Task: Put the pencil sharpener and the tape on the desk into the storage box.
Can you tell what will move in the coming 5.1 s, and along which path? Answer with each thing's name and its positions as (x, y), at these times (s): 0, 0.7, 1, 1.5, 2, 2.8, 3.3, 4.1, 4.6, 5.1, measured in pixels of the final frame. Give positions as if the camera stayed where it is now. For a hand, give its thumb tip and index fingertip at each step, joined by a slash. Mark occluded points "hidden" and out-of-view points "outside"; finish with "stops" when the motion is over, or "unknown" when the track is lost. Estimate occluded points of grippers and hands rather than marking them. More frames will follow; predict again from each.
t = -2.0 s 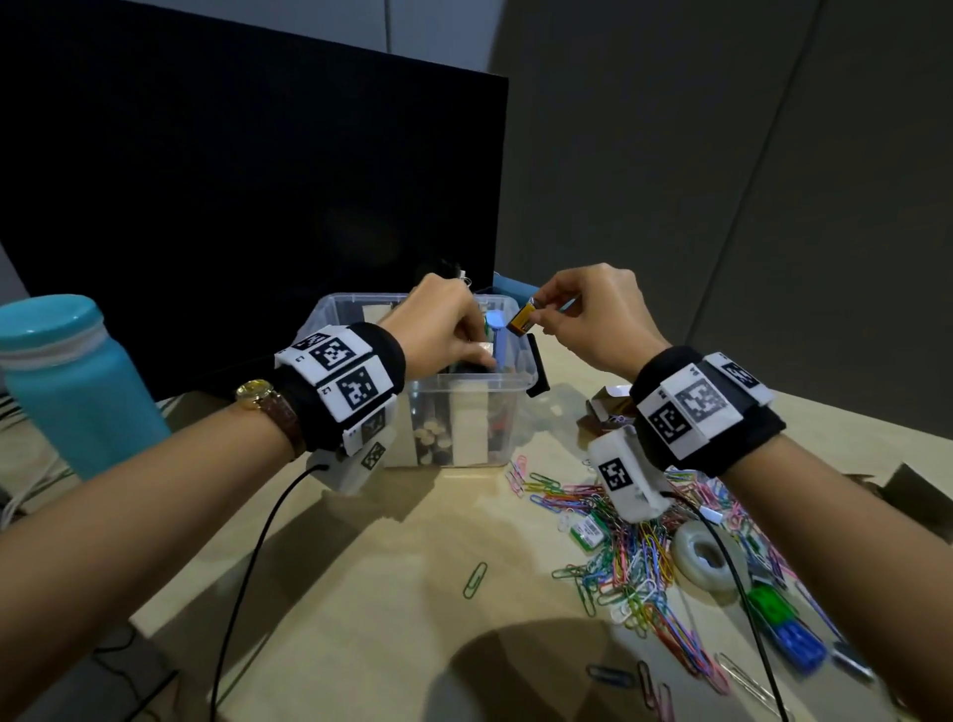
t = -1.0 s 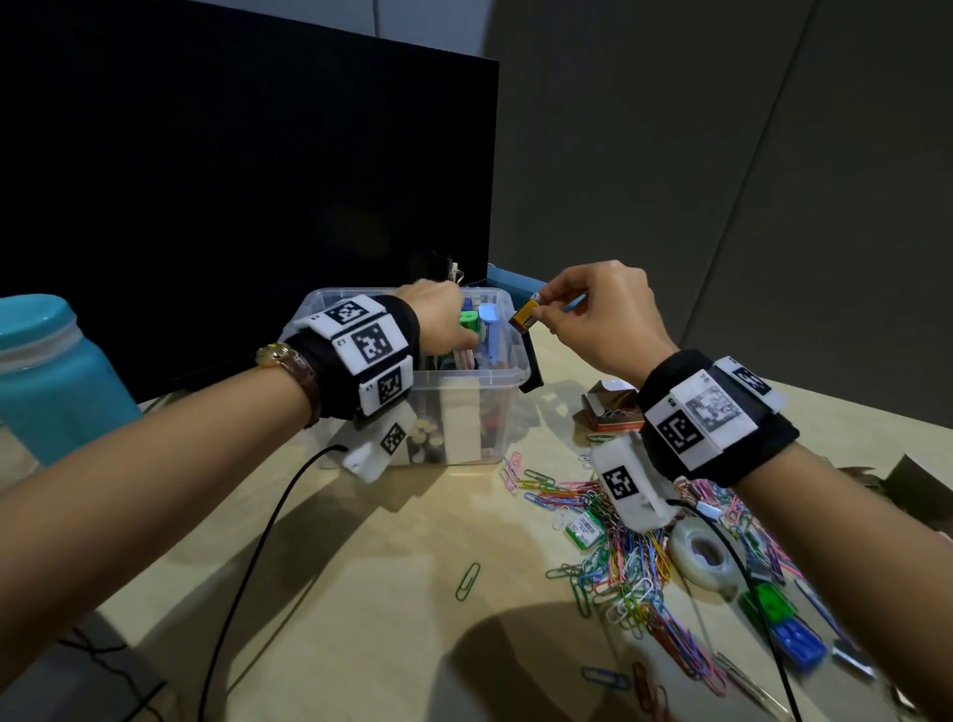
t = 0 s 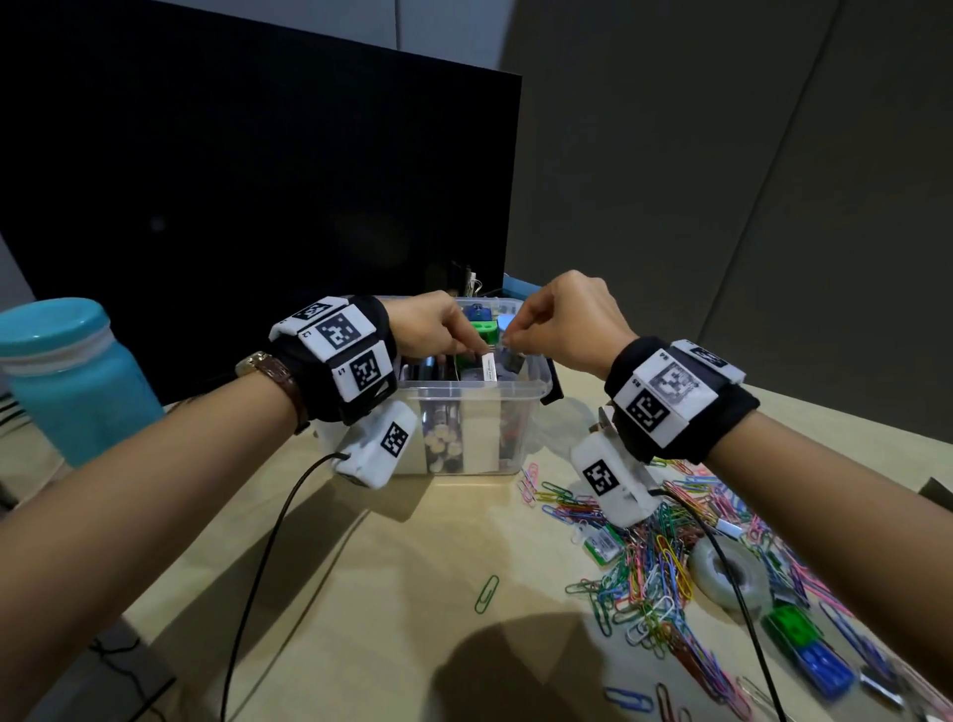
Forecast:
green pencil sharpener: (603, 546) (603, 546) (603, 546) (603, 546) (603, 546) (603, 546) (638, 566) (641, 574) (611, 412) (455, 322)
blue pencil sharpener: (823, 668) (823, 668) (823, 668) (823, 668) (823, 668) (823, 668) (823, 668) (832, 649) (787, 528) (554, 341)
left hand: (464, 345)/(487, 351) (466, 353)/(487, 351) (456, 356)/(490, 357) (457, 353)/(486, 352) (458, 354)/(492, 351) (481, 352)/(497, 348) (478, 334)/(480, 298) (638, 578)/(616, 551) (613, 429)/(602, 402) (463, 330)/(449, 314)
right hand: (505, 336)/(508, 334) (501, 362)/(516, 323) (502, 357)/(508, 314) (508, 313)/(502, 307) (535, 306)/(534, 305) (612, 559)/(600, 519) (636, 571)/(626, 536) (810, 651)/(843, 637) (783, 512)/(770, 518) (548, 317)/(553, 319)

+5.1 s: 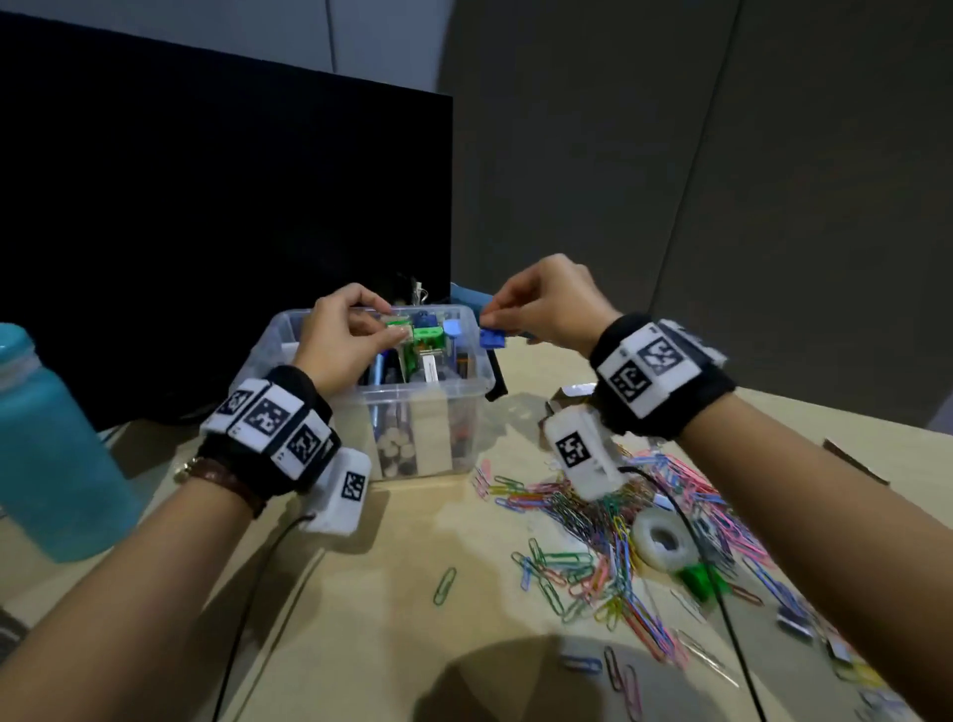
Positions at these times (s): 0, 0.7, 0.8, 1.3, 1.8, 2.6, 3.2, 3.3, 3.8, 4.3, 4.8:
green pencil sharpener: (398, 326) (399, 335) (401, 336) (402, 337) (411, 336) hidden hidden hidden hidden (482, 409) (482, 409)
blue pencil sharpener: (491, 338) (452, 362) (452, 363) hidden hidden hidden hidden hidden hidden hidden hidden
green pencil sharpener: (701, 581) (701, 581) (701, 581) (701, 581) (701, 581) (701, 581) (701, 581) (701, 581) (701, 581) (710, 575) (740, 504)
left hand: (406, 333)/(391, 319) (407, 333)/(396, 310) (406, 332)/(394, 309) (406, 334)/(394, 312) (415, 345)/(378, 296) (413, 345)/(375, 287) (410, 335)/(390, 306) (406, 325)/(393, 311) (637, 424)/(632, 413) (694, 586)/(727, 561) (750, 524)/(737, 504)
right hand: (483, 315)/(488, 317) (441, 360)/(456, 342) (440, 371)/(452, 347) (451, 358)/(446, 333) (412, 334)/(406, 322) (454, 378)/(459, 354) (459, 375)/(467, 350) (460, 357)/(475, 335) (653, 478)/(637, 435) (814, 484)/(808, 443) (849, 465)/(826, 432)

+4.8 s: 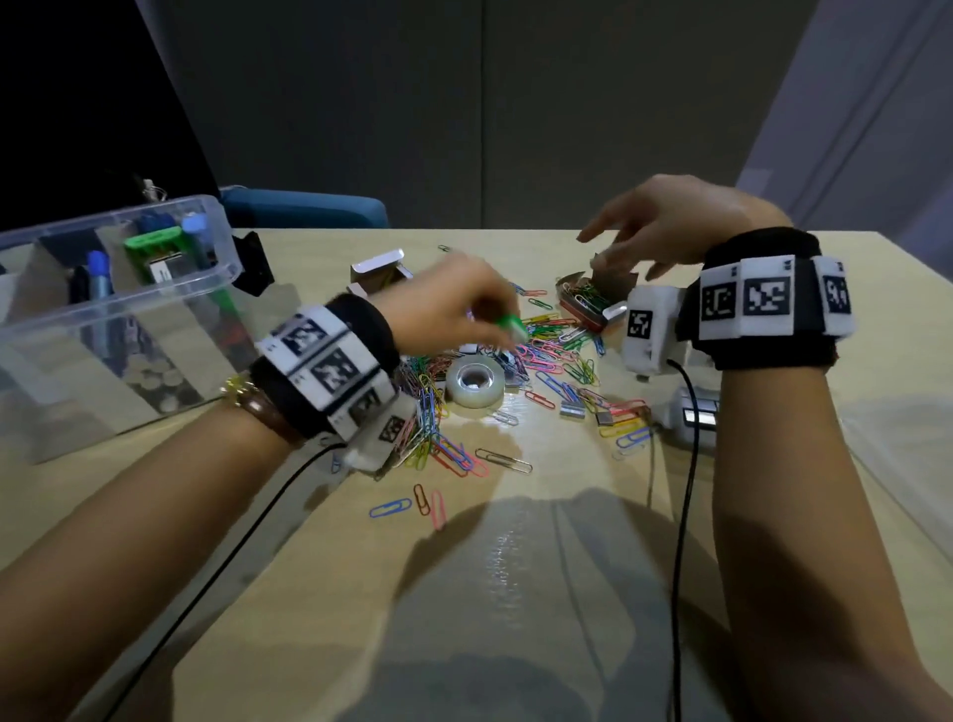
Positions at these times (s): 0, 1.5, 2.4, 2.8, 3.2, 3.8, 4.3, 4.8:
green pencil sharpener: (512, 326) (497, 207) (204, 261) (218, 288) (224, 298) (234, 312) (224, 314) (224, 314)
roll of clear tape: (475, 381) (493, 379) (74, 205) (41, 198) (44, 201) (38, 205) (49, 209) (92, 207)
left hand: (518, 341)/(511, 327) (504, 411)/(488, 354) (60, 187)/(49, 194) (27, 180)/(11, 179) (28, 181)/(8, 179) (27, 186)/(4, 185) (38, 191)/(20, 189) (74, 205)/(82, 180)
right hand: (592, 263)/(577, 240) (498, 222)/(500, 193) (187, 248)/(197, 248) (196, 271)/(214, 259) (198, 264)/(195, 236) (209, 263)/(208, 256) (217, 284)/(221, 267) (178, 194)/(208, 169)

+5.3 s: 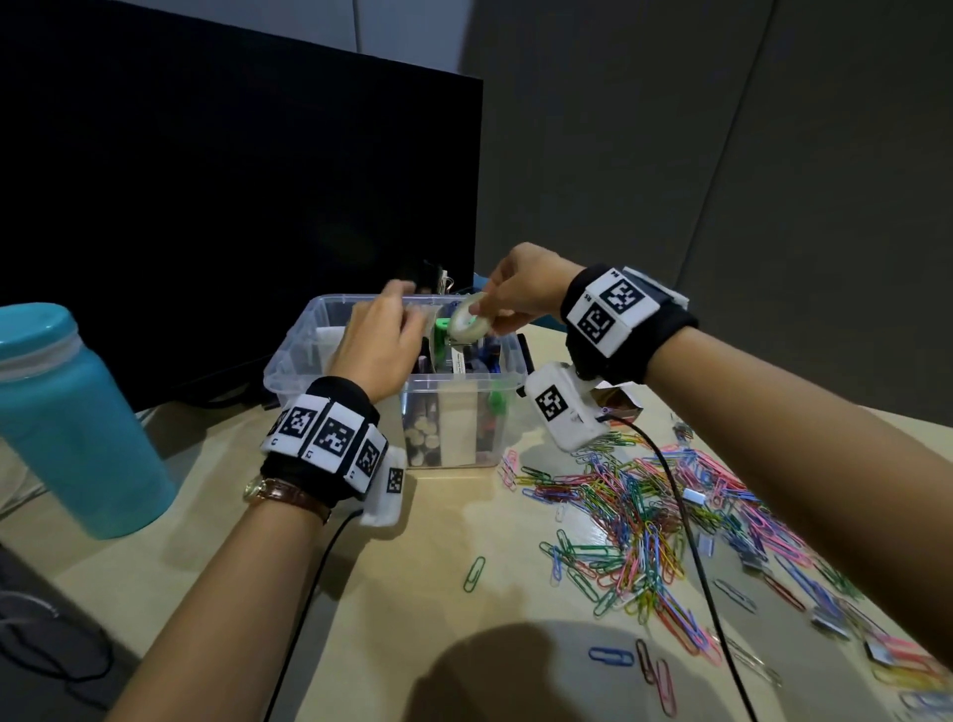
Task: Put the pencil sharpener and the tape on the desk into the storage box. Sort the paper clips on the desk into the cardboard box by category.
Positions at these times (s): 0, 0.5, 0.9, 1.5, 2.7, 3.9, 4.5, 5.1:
roll of clear tape: (469, 319) (465, 351) (463, 349) hidden (456, 349) stops
bunch of pink and blue paper clips: hidden hidden hidden hidden hidden (883, 410) outside outside
left hand: (425, 304)/(420, 282) (445, 330)/(449, 309) (450, 336)/(455, 337) (581, 313)/(579, 311) (662, 507)/(655, 455) (700, 394)/(715, 375) (915, 431)/outside outside
right hand: (471, 310)/(482, 307) (460, 343)/(490, 313) (466, 351)/(488, 328) (712, 326)/(696, 323) (785, 521)/(786, 489) (879, 426)/(901, 428) outside outside

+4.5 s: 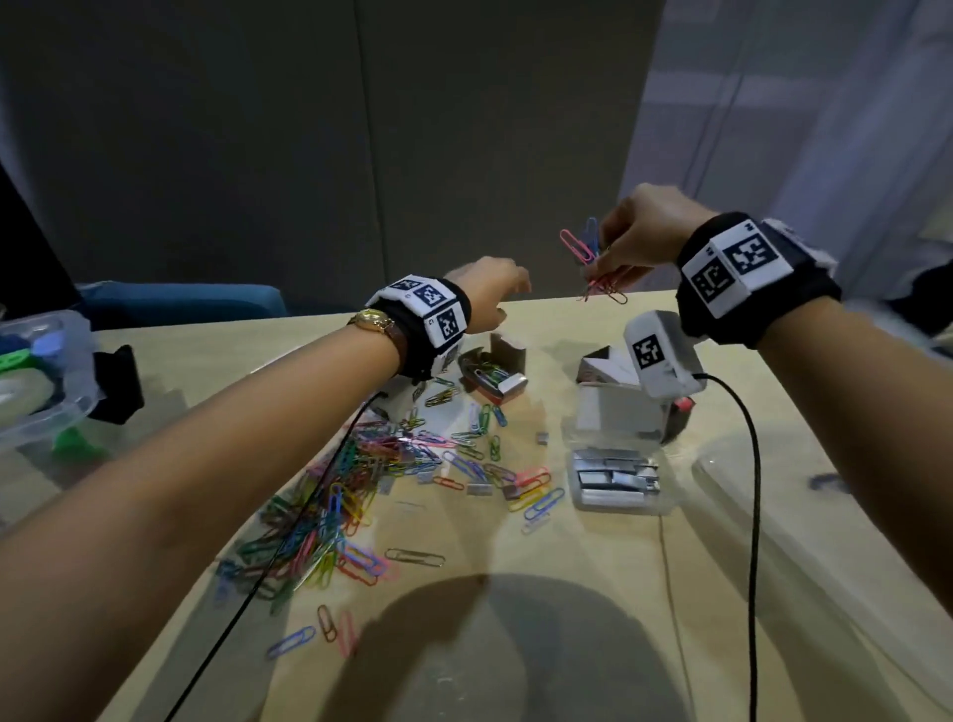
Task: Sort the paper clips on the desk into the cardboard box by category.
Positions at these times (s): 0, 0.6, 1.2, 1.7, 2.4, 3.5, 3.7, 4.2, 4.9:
small red cardboard box: (276, 378) (276, 378) (288, 384) (298, 389) (313, 410) (315, 407) (312, 404) (314, 391) (309, 388)
bunch of pink and blue paper clips: (593, 262) (693, 240) (488, 295) (380, 400) (290, 394) (303, 410) (303, 402) (303, 393) (303, 393)
left hand: (504, 312)/(525, 289) (611, 373)/(637, 358) (362, 314)/(338, 278) (277, 375)/(284, 373) (267, 386)/(261, 382) (288, 425)/(281, 411) (282, 428)/(281, 405) (291, 412)/(285, 380) (286, 413)/(271, 376)
right hand: (583, 275)/(596, 267) (691, 252)/(703, 248) (485, 311)/(496, 308) (395, 415)/(406, 402) (304, 397)/(308, 385) (305, 409)/(311, 402) (302, 387)/(308, 382) (317, 379)/(321, 370) (313, 376)/(304, 377)

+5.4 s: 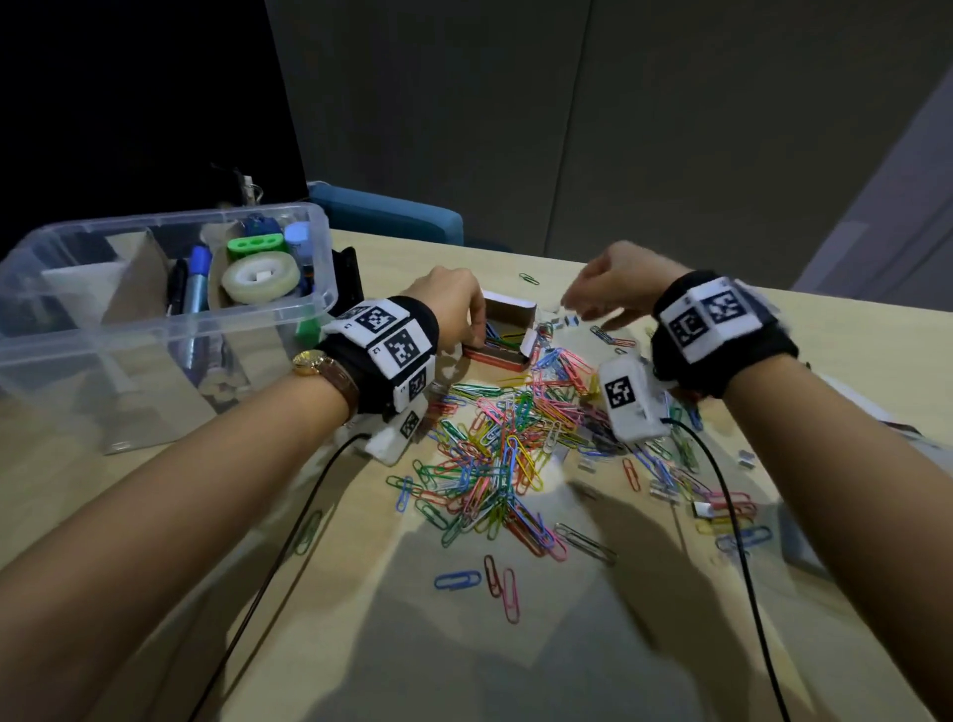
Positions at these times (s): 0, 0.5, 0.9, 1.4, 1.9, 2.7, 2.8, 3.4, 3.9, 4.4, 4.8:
small red cardboard box: (502, 335) (477, 372) (471, 377) (474, 373) (468, 380) (471, 375) (470, 375) (470, 372) (472, 378) stops
bunch of red and orange paper clips: hidden (558, 396) (562, 407) (498, 328) (463, 372) (465, 369) (466, 376) (470, 378) (470, 378) hidden hidden
bunch of blue, yellow and pink paper clips: hidden hidden hidden hidden hidden hidden hidden (521, 429) (475, 343) (472, 380) (473, 385)
left hand: (477, 344)/(476, 340) (462, 391)/(455, 376) (442, 403)/(454, 371) (457, 360)/(462, 362) (443, 410)/(452, 375) (435, 368)/(445, 361) (444, 362)/(447, 357) (453, 391)/(454, 368) (449, 395)/(450, 368) (452, 389)/(450, 365) (457, 382)/(452, 366)
right hand: (565, 302)/(567, 309) (553, 395)/(561, 387) (559, 411)/(560, 388) (497, 352)/(497, 330) (465, 381)/(458, 365) (474, 355)/(476, 349) (475, 362)/(478, 353) (517, 444)/(507, 422) (483, 356)/(477, 342) (490, 370)/(491, 355) (490, 383)/(478, 369)

